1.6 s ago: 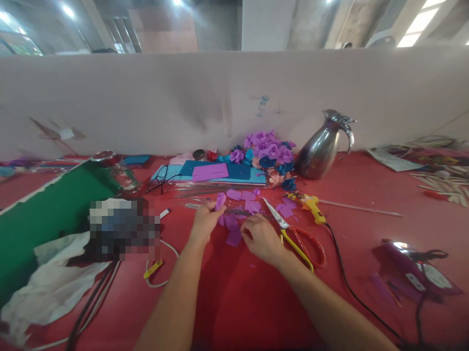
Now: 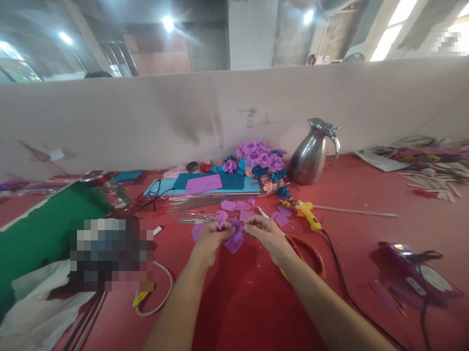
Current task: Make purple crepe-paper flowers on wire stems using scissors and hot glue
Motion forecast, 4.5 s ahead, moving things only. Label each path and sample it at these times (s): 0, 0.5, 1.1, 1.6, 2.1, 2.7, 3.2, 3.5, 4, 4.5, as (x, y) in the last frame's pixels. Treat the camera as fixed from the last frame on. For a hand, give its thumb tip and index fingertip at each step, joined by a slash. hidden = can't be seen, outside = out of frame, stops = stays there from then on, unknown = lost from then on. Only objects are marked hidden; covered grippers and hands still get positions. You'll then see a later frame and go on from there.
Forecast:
purple crepe-paper petal piece: (237, 230) (237, 228) (237, 228) (238, 228) (242, 222) (236, 230) (238, 229) (238, 228) (239, 223) (237, 224)
left hand: (240, 228)/(232, 235) (240, 227)/(233, 232) (239, 226)/(236, 229) (240, 226)/(238, 229) (235, 226)/(231, 227) (243, 229)/(239, 226) (240, 229)/(239, 227) (239, 229)/(238, 228) (235, 226)/(231, 231) (233, 219)/(233, 223)
right hand: (244, 226)/(244, 228) (245, 229)/(244, 229) (244, 228)/(244, 228) (245, 228)/(245, 230) (253, 221)/(254, 225) (244, 229)/(242, 230) (244, 229)/(241, 231) (243, 231)/(243, 230) (244, 232)/(242, 232) (243, 225)/(246, 226)

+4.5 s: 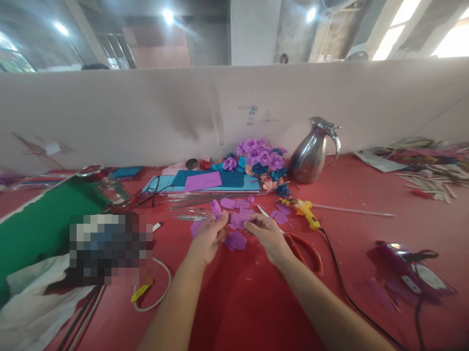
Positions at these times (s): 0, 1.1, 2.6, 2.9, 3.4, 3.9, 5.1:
purple crepe-paper flower on wire stem: (216, 210) (213, 212) (200, 215) (201, 215) (204, 214) (205, 213) (215, 220)
purple crepe-paper petal piece: (236, 221) (229, 219) (223, 220) (223, 220) (225, 219) (226, 221) (237, 219)
scissors with yellow and red handles: (284, 235) (283, 238) (252, 253) (253, 253) (261, 257) (268, 260) (281, 240)
left hand: (233, 216)/(232, 220) (235, 220)/(219, 233) (228, 219)/(212, 233) (227, 220)/(212, 233) (229, 222)/(214, 233) (232, 226)/(222, 232) (241, 220)/(234, 232)
right hand: (243, 222)/(245, 224) (294, 257)/(288, 242) (246, 261)/(250, 244) (249, 258)/(249, 246) (257, 262)/(254, 253) (264, 264)/(259, 254) (241, 225)/(243, 232)

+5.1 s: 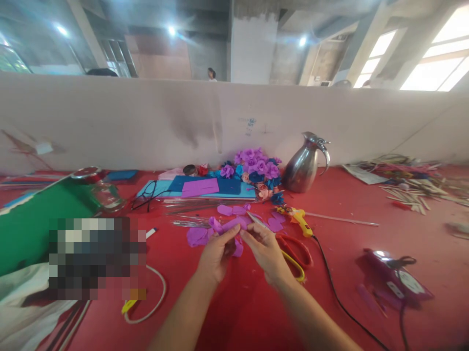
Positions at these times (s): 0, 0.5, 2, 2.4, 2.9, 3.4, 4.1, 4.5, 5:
purple crepe-paper flower on wire stem: (215, 225) (225, 225) (215, 250) (230, 251) (222, 252) stops
purple crepe-paper petal piece: (236, 225) (246, 240) (237, 275) (250, 272) (235, 275) stops
yellow hot glue gun: (298, 217) (298, 217) (300, 225) (313, 210) (282, 272) (264, 282) (272, 281) (268, 278) (271, 277)
left hand: (240, 226)/(233, 238) (250, 242)/(245, 241) (238, 268)/(230, 267) (250, 267)/(244, 264) (234, 270)/(229, 268) stops
right hand: (241, 231)/(241, 238) (251, 246)/(253, 252) (294, 234)/(306, 237) (304, 224)/(310, 218) (285, 288)/(280, 275) (268, 292)/(263, 276) (276, 289)/(274, 281) (271, 287)/(268, 273) (277, 284)/(274, 272)

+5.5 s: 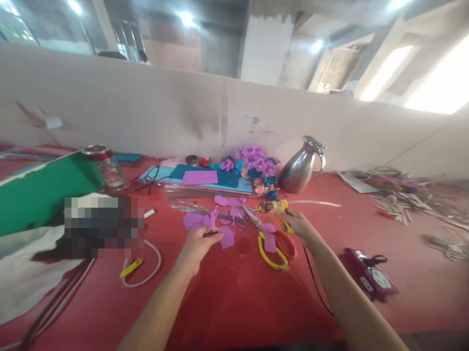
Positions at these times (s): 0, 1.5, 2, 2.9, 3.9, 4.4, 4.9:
purple crepe-paper flower on wire stem: hidden (233, 206) (235, 207) (240, 210) stops
right hand: (275, 210)/(280, 220) (251, 205)/(245, 209) (250, 205)/(242, 208) (249, 205)/(240, 211) (249, 213)/(243, 211) (242, 216)/(243, 210) (242, 217)/(244, 211)

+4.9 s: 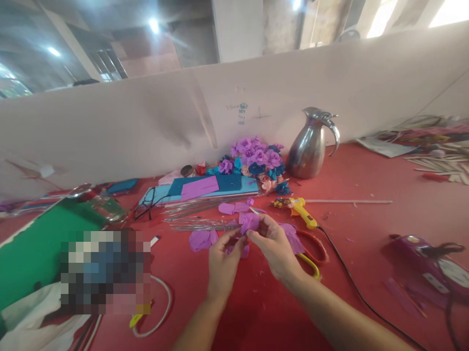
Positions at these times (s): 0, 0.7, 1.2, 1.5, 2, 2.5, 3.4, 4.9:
purple crepe-paper flower on wire stem: (248, 223) (246, 223) (245, 225) (245, 225) (244, 225) (245, 224) (243, 221) (241, 231)
right hand: (248, 233)/(249, 224) (247, 231)/(244, 232) (244, 232)/(241, 232) (244, 232)/(240, 232) (242, 234)/(240, 233) (241, 235)/(241, 233) (243, 234)/(241, 232) (246, 234)/(246, 242)

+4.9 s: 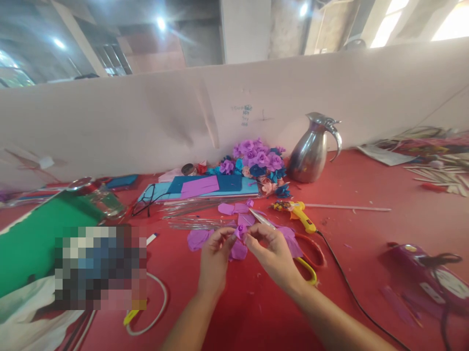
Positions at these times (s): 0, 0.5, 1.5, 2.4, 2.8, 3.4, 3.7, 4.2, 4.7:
left hand: (237, 235)/(237, 233) (235, 235)/(235, 232) (235, 240)/(239, 231) (238, 237)/(242, 237) (240, 239)/(243, 239) (242, 237)/(244, 237) (243, 237)/(244, 244) (243, 238)/(245, 237) (242, 236)/(244, 240)
right hand: (246, 235)/(246, 244) (253, 238)/(255, 244) (245, 243)/(240, 244) (251, 239)/(248, 231) (251, 237)/(252, 243) (251, 233)/(252, 239) (253, 234)/(255, 241) stops

